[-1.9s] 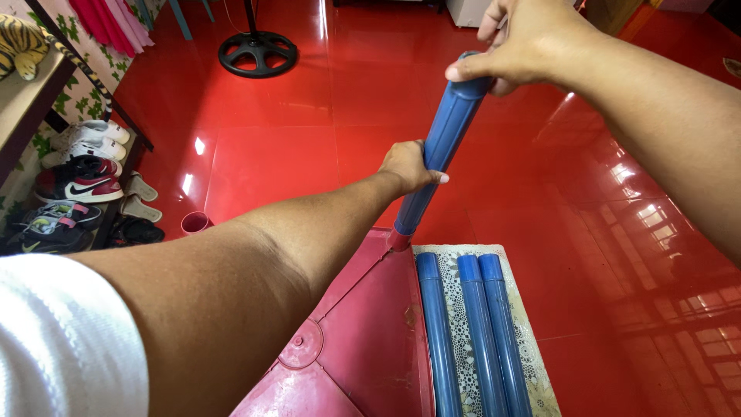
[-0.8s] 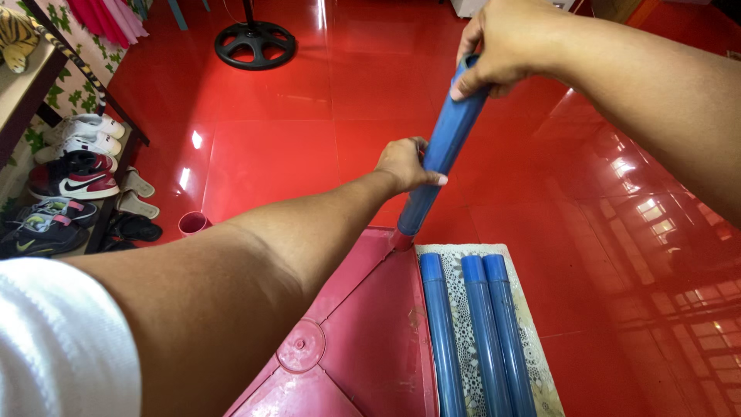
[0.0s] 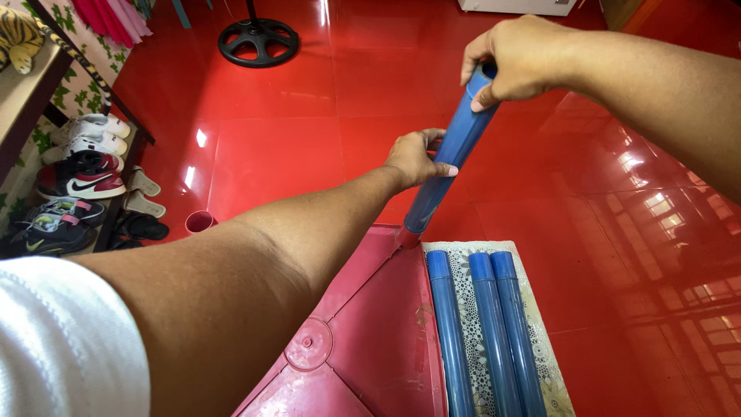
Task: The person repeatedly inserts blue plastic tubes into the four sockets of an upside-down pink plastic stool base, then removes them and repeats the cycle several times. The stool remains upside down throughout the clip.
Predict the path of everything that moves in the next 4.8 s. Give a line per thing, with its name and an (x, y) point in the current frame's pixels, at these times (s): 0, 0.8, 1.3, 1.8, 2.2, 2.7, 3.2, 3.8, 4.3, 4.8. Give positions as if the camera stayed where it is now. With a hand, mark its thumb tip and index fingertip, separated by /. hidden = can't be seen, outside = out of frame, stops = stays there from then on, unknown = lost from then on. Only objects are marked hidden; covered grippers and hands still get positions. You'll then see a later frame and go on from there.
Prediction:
blue plastic tube: (455, 148) (445, 148) (445, 152) (443, 190) stops
blue plastic tube: (450, 338) (450, 338) (450, 338) (450, 338) (450, 338) (447, 343) (472, 325) (494, 257) (393, 206) (279, 184)
left hand: (454, 174)/(447, 133) (454, 167)/(443, 127) (442, 224)/(409, 165) (434, 343)/(430, 262) (429, 410)/(423, 320) outside/(415, 344) (462, 399)/(463, 308) (552, 368)/(552, 256) (443, 332)/(417, 270) (260, 312)/(232, 252)
right hand: (479, 111)/(474, 84) (462, 101)/(481, 77) (453, 205)/(498, 139) (460, 384)/(484, 312) outside/(491, 402) outside outside/(560, 416) (660, 369)/(661, 301) (533, 370)/(513, 281) (190, 328)/(146, 222)

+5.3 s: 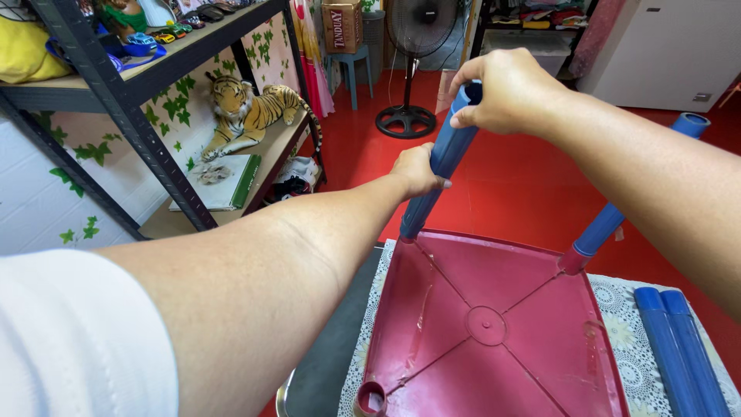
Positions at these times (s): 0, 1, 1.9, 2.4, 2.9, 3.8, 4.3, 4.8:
blue plastic tube: (440, 164) (426, 153) (419, 147) (420, 143) (420, 146) (421, 150) (421, 154) (414, 160)
left hand: (448, 188)/(439, 156) (435, 156)/(424, 141) (432, 132)/(416, 124) (429, 129)/(413, 110) (429, 132)/(416, 121) (435, 133)/(414, 119) (434, 140)/(418, 127) (430, 149)/(407, 133)
right hand: (459, 127)/(458, 97) (432, 115)/(431, 92) (412, 95)/(417, 76) (422, 93)/(415, 79) (413, 90)/(424, 82) (410, 97)/(428, 102) (412, 102)/(429, 103) (406, 110)/(421, 98)

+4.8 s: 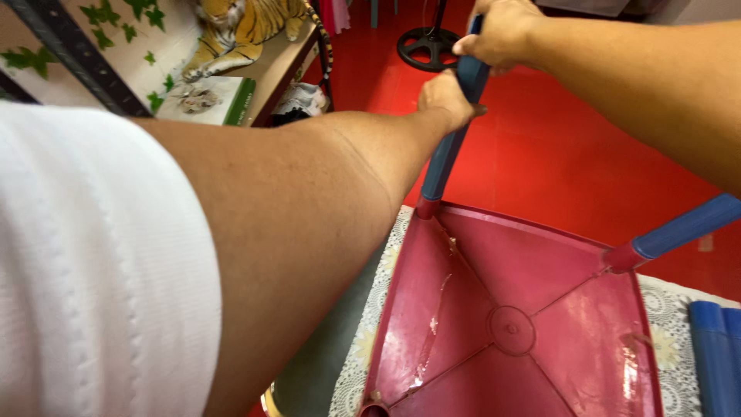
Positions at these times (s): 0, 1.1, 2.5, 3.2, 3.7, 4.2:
blue plastic tube: (735, 342) (735, 342) (735, 342) outside outside outside
left hand: (484, 111)/(454, 83) (610, 317)/(634, 214) outside outside outside outside
right hand: (461, 49)/(483, 31) (643, 350)/(730, 278) outside outside outside outside

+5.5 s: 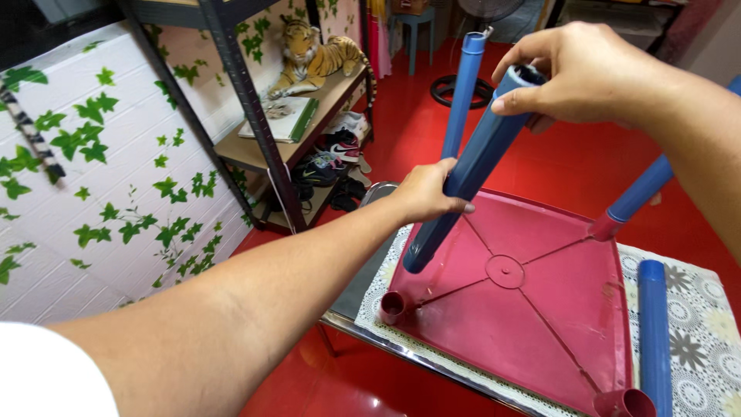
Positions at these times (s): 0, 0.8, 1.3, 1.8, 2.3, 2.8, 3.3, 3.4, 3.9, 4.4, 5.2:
blue plastic tube: (469, 171) (409, 232) (392, 250) (401, 247) (393, 254) stops
blue plastic tube: (655, 342) (655, 342) (655, 342) (655, 342) (655, 342) (655, 342) (655, 342) (655, 342) (655, 342) (655, 342) (709, 325)
left hand: (470, 212)/(459, 178) (428, 260)/(413, 223) (419, 270)/(397, 239) (420, 270)/(398, 244) (454, 341)/(408, 290) (566, 325)/(540, 246) (647, 350)/(622, 269) (655, 358)/(639, 278) (655, 375)/(642, 303) (620, 373)/(608, 312) (634, 352)/(618, 285)
right hand: (499, 113)/(501, 85) (415, 184)/(422, 151) (411, 211)/(397, 177) (412, 218)/(391, 157) (470, 277)/(496, 193) (604, 358)/(643, 280) outside outside outside/(712, 379) outside/(644, 393) outside

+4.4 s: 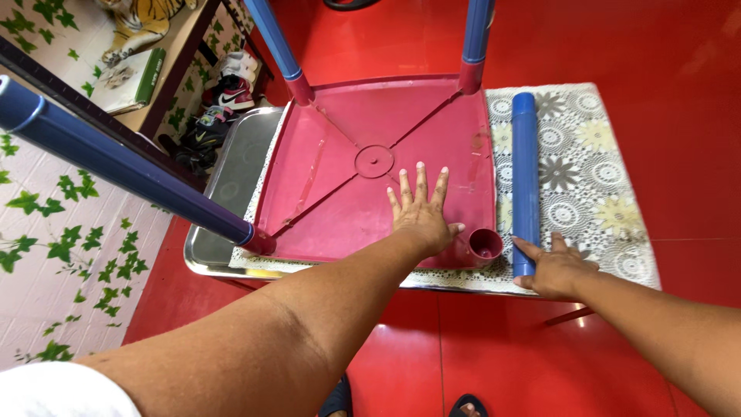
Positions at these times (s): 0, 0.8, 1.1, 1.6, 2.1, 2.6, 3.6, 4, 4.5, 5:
blue plastic tube: (526, 185) (554, 145) (574, 115) (562, 91) (530, 152) (528, 146) (504, 184) (508, 181) (520, 179) (508, 175)
left hand: (463, 226)/(445, 167) (450, 199)/(425, 131) (469, 158)/(442, 81) (616, 73)/outside (576, 143)/(573, 73) (574, 133)/(561, 70) (542, 189)/(529, 116) (548, 188)/(534, 132) (547, 170)/(541, 108) (553, 177)/(524, 139)
right hand: (516, 281)/(516, 238) (572, 185)/(589, 141) (633, 91)/(649, 39) outside (567, 50)/outside (566, 39)/outside (535, 119)/(535, 63) (555, 115)/(541, 64) (533, 88)/(574, 10) (489, 91)/(580, 64)

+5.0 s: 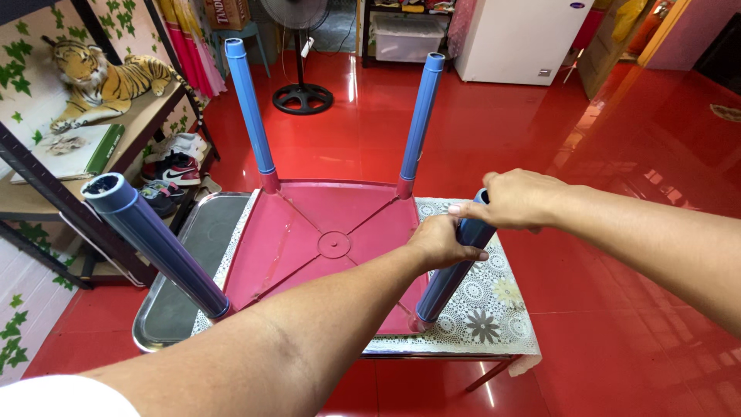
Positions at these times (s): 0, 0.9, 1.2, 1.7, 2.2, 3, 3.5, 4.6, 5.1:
blue plastic tube: (456, 261) (455, 263) (455, 264) (461, 266) (459, 268) (454, 262) (464, 241) (495, 206) (490, 236)
left hand: (486, 263)/(466, 239) (479, 268)/(459, 234) (485, 268)/(471, 236) (483, 277)/(488, 233) (486, 277)/(473, 234) (474, 271)/(449, 241) (470, 280)/(455, 249) (459, 168)/(485, 166) (458, 187)/(498, 175)
right hand: (456, 216)/(495, 207) (467, 227)/(488, 209) (472, 230)/(482, 208) (472, 223)/(494, 214) (464, 221)/(489, 205) (500, 220)/(469, 221) (516, 176)/(479, 187) (529, 299)/(561, 257) (509, 326)/(524, 308)

